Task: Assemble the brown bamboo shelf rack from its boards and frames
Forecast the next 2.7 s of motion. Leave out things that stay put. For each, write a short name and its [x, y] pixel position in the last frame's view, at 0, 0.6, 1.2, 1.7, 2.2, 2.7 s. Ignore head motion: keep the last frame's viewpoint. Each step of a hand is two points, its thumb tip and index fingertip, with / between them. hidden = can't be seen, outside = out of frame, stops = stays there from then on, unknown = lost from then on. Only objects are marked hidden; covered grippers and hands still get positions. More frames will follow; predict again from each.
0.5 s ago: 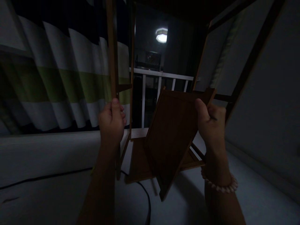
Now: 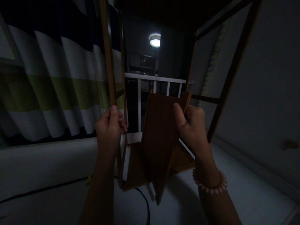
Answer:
brown bamboo shelf board: [162, 141] [156, 143] [159, 141] [161, 133] [163, 137] [165, 135]
partly assembled bamboo shelf rack: [164, 84] [164, 84] [162, 86] [159, 89] [159, 89] [156, 85]
small dark metal hex key: hidden hidden hidden hidden [179, 129] [190, 131]
left hand: [116, 105]/[122, 116] [118, 107]/[124, 116] [117, 109]/[124, 117] [118, 106]/[125, 119] [119, 108]/[123, 116] [125, 112]/[111, 101]
right hand: [176, 105]/[181, 121] [165, 126]/[164, 130] [162, 152]/[155, 155] [166, 129]/[161, 135] [170, 122]/[169, 129] [182, 116]/[173, 118]

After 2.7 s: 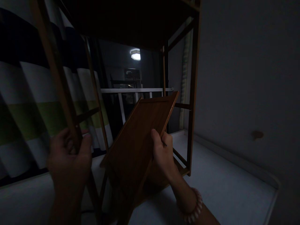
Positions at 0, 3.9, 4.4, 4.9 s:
brown bamboo shelf board: [138, 153] [177, 155] [152, 111] [148, 105]
partly assembled bamboo shelf rack: [131, 100] [127, 90] stops
small dark metal hex key: [164, 143] hidden [234, 95] hidden
left hand: [92, 136]/[76, 126] [114, 165]/[117, 160] unknown

